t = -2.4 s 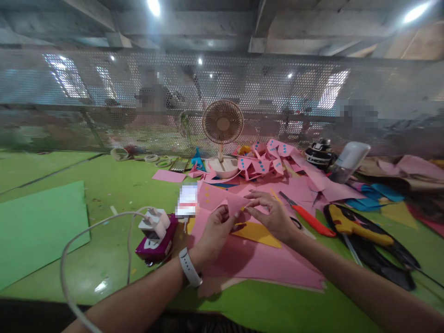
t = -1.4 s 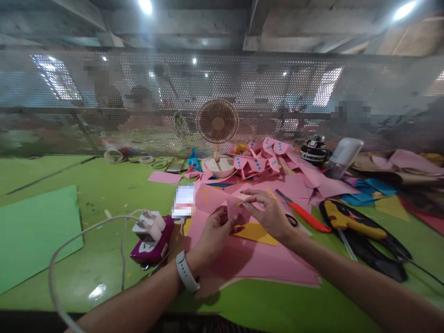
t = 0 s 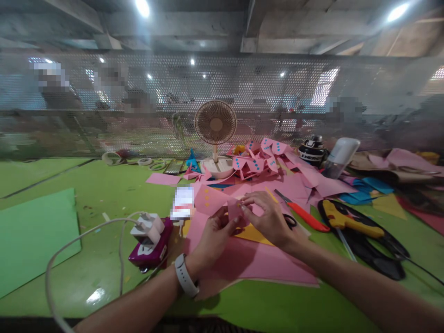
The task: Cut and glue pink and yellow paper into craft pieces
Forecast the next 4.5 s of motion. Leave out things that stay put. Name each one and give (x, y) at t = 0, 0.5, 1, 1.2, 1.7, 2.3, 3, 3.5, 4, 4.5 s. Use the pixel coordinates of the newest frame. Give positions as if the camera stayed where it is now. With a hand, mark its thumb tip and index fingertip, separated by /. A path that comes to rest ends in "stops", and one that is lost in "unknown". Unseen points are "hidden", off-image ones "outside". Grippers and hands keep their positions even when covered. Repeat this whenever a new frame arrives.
folded pink paper piece: (221, 203) (221, 202) (216, 207) (214, 207) (220, 199) (211, 196) (209, 200) (203, 209) (202, 213) (203, 213)
yellow hot glue gun: (348, 222) (348, 222) (348, 222) (348, 222) (348, 222) (348, 222) (340, 218) (327, 201) (263, 223) (258, 229)
left hand: (243, 218)/(240, 209) (242, 218)/(241, 212) (234, 212)/(234, 212) (234, 212)/(232, 215) (239, 216)/(239, 214) (234, 211)/(234, 211) (227, 211)/(225, 211) (226, 220)/(221, 220) (228, 225)/(218, 223) (229, 228)/(226, 224)
right hand: (245, 207)/(243, 207) (245, 205)/(243, 201) (242, 209)/(241, 210) (240, 212)/(239, 213) (246, 201)/(244, 204) (318, 186)/(308, 183) (352, 226)/(339, 215) (310, 210)/(301, 205) (254, 232)/(250, 228) (251, 240)/(241, 227)

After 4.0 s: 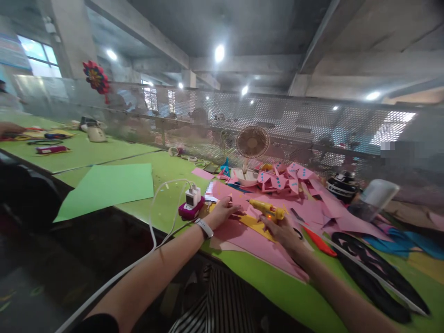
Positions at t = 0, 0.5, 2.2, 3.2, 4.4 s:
yellow hot glue gun: (268, 211) (264, 212) hidden (264, 216) (358, 263)
left hand: (244, 207)/(236, 206) (244, 207)/(242, 208) (243, 206)/(244, 209) (241, 204)/(237, 207) (236, 198)/(232, 200)

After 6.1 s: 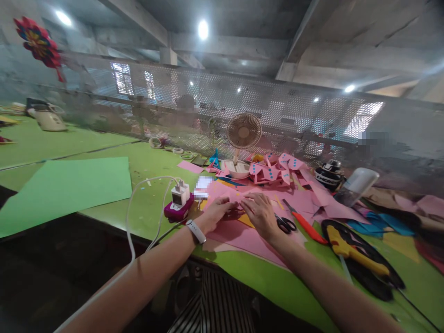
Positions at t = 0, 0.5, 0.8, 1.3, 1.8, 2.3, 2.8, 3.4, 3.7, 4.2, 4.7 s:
right hand: (243, 205)/(241, 201) (244, 204)/(242, 203) (244, 205)/(242, 203) (245, 205)/(241, 202) (239, 215)/(237, 203) (245, 208)/(239, 200) (245, 210)/(241, 202) (244, 205)/(244, 199) stops

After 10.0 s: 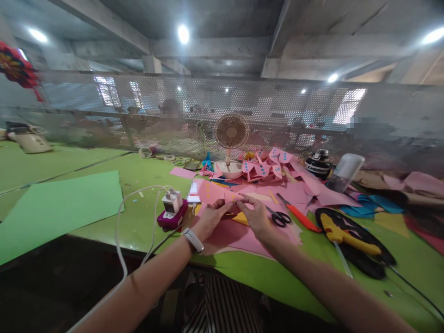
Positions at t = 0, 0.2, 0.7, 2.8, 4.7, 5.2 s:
yellow hot glue gun: (344, 238) (344, 238) (344, 238) (337, 231) hidden (255, 218)
right hand: (239, 202)/(238, 203) (238, 202)/(237, 204) (242, 198)/(240, 198) (344, 239)/(333, 223) unknown

